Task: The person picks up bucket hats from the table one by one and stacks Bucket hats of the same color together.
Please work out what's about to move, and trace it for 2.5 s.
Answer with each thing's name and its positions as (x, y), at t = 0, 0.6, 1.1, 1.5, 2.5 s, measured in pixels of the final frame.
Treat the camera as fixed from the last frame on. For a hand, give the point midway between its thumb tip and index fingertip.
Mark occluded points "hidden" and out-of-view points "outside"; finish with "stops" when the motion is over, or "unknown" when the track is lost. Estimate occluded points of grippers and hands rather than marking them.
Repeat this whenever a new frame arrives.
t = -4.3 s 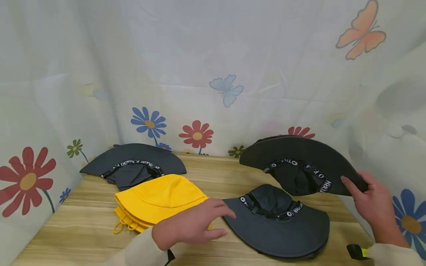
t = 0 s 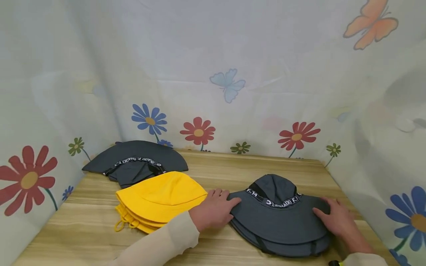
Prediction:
left hand: (238, 206) (195, 209) (196, 206) (164, 167) (99, 163)
right hand: (316, 199) (270, 215) (267, 210) stops

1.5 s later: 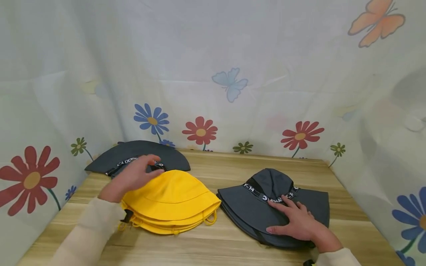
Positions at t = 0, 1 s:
left hand: (167, 167) (101, 163)

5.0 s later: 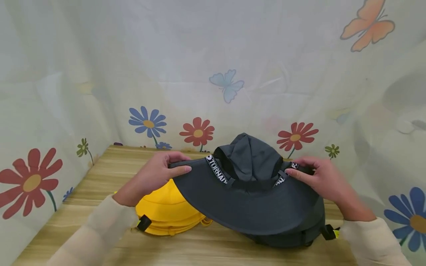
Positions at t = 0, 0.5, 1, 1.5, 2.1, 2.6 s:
dark gray bucket hat with lettered band: (248, 188) (276, 182) (276, 199) (273, 203) (268, 201) (268, 201)
left hand: (196, 166) (228, 164) (234, 179) (245, 202) (255, 227) (211, 199)
right hand: (289, 168) (312, 159) (304, 175) (286, 187) (264, 208) (262, 209)

